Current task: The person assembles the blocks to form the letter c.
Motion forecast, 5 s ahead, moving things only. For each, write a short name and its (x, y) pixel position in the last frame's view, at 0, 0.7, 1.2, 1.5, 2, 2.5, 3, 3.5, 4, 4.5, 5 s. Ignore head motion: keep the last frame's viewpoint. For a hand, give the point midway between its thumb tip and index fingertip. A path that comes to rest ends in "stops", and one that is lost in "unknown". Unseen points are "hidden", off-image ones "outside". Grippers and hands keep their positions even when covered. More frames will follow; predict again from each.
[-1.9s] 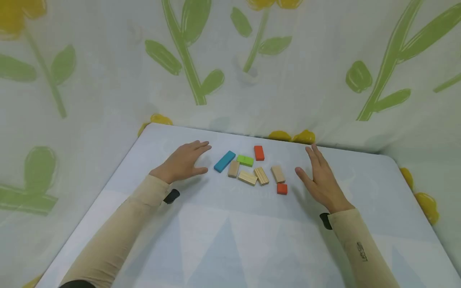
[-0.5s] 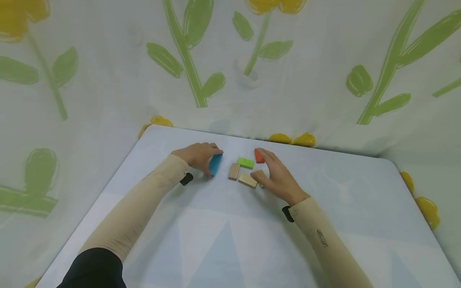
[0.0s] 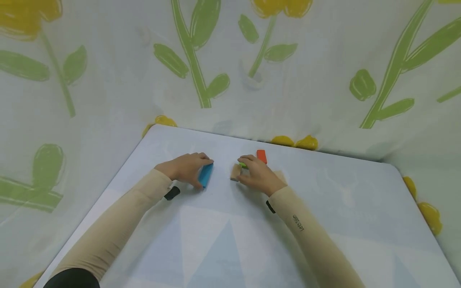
tan wooden block: (236, 172) (235, 173) (233, 177) (232, 178) (222, 184) (209, 204) (205, 205) (202, 203) stops
right hand: (237, 168) (233, 172) (228, 178) (226, 177) (217, 187) (204, 207) (206, 208) (203, 207) (203, 205) (202, 206) (204, 202)

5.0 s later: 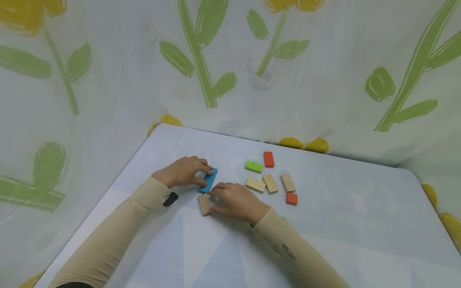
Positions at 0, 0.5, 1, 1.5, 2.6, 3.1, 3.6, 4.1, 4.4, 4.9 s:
pale wooden block: (256, 186) (256, 186) (256, 186) (250, 184) (240, 155) (232, 147) (230, 147) (227, 145) (222, 153) (222, 160)
right hand: (208, 204) (238, 183) (252, 184) (250, 186) (238, 156) (230, 148) (229, 147) (225, 146) (221, 154) (220, 162)

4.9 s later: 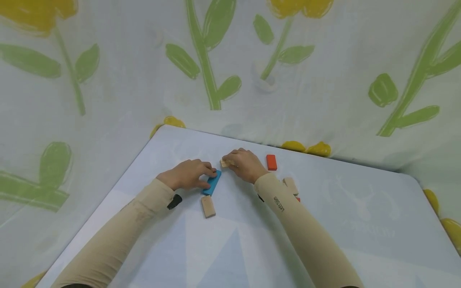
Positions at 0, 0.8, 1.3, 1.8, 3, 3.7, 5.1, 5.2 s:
right hand: (224, 164) (223, 167) (223, 168) (223, 170) (252, 165) (254, 167) (251, 166) (249, 166)

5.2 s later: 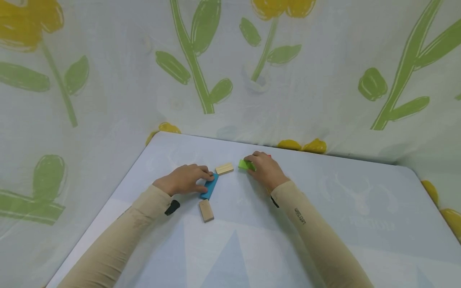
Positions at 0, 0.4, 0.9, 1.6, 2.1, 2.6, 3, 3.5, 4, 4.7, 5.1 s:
red rectangular block: (268, 160) (268, 160) (268, 160) (268, 160) (268, 160) (268, 160) (268, 160) (268, 160) (265, 162) (267, 155) (265, 147)
right hand: (245, 167) (241, 168) (241, 169) (239, 169) (239, 170) (247, 159) (262, 154) (263, 159) (263, 165) (264, 156) (262, 147)

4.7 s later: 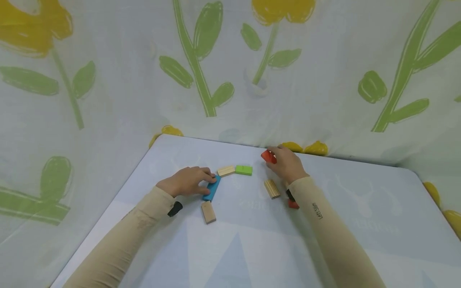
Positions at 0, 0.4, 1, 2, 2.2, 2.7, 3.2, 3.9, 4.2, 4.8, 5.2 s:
red rectangular block: (269, 157) (267, 149) (262, 152) (243, 182) (241, 187) (236, 210) (232, 222) (230, 226) (228, 225) stops
right hand: (266, 158) (263, 148) (258, 153) (238, 183) (236, 188) (231, 212) (228, 225) (227, 230) (225, 229) stops

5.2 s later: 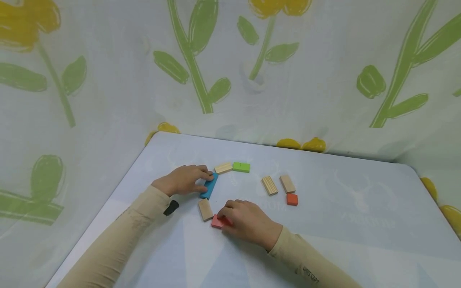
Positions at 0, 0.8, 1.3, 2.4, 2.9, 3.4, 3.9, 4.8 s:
right hand: (219, 226) (220, 225) (221, 225) (234, 206) (249, 191) (263, 179) (266, 183) (267, 186)

